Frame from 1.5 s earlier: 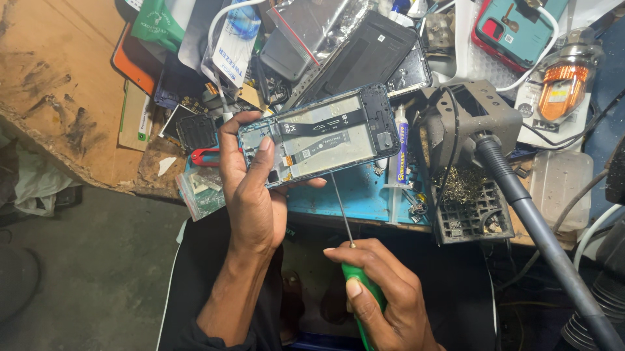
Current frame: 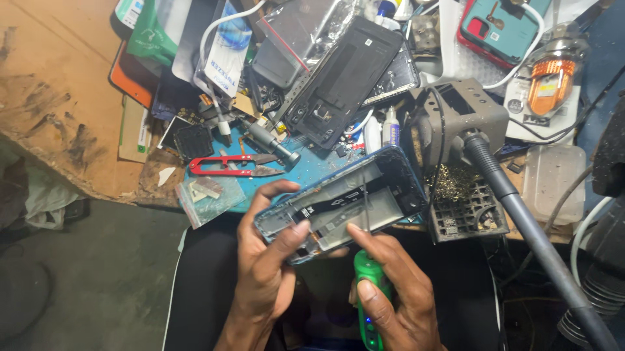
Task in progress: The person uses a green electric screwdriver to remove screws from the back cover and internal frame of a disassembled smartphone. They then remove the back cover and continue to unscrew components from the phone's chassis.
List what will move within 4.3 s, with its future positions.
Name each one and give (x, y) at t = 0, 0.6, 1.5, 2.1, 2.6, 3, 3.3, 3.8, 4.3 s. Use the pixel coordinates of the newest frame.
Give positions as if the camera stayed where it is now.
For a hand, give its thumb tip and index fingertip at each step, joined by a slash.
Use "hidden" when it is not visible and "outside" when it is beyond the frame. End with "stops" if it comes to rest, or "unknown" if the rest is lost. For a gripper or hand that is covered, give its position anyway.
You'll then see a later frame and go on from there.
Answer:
disassembled blue smartphone chassis: (342, 205) (300, 160) (274, 117) (279, 123) (281, 125) stops
green electric screwdriver: (370, 275) (383, 265) (349, 288) (344, 293) stops
left hand: (303, 224)/(293, 188) (313, 200)/(290, 144) (224, 125)/(304, 99) (230, 134)/(312, 114) (235, 138)/(315, 115) (235, 140)/(317, 119) stops
right hand: (362, 282)/(355, 231) (377, 274)/(384, 212) (340, 297)/(324, 231) (335, 301)/(319, 236) (333, 297)/(319, 236) (334, 299)/(318, 237) (333, 297)/(317, 237) stops

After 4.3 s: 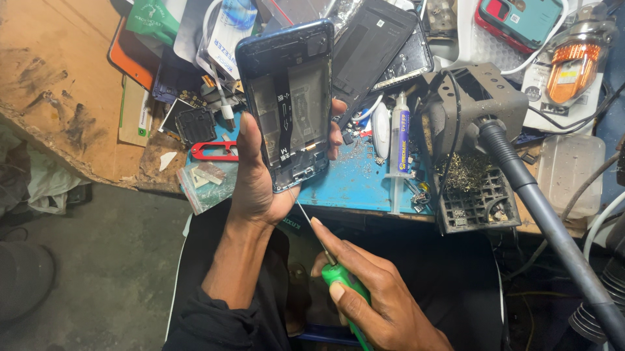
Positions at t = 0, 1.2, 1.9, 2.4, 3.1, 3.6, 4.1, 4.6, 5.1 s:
disassembled blue smartphone chassis: (286, 107) (284, 106) (283, 105) (273, 102) (269, 103) stops
green electric screwdriver: (344, 283) (345, 282) (346, 278) (355, 274) stops
left hand: (237, 121)/(323, 102) (234, 120)/(320, 100) (231, 119)/(320, 97) (220, 115)/(309, 89) (215, 114)/(307, 90) stops
right hand: (334, 282)/(318, 223) (335, 283)/(320, 223) (339, 281)/(324, 219) (348, 276)/(339, 214) stops

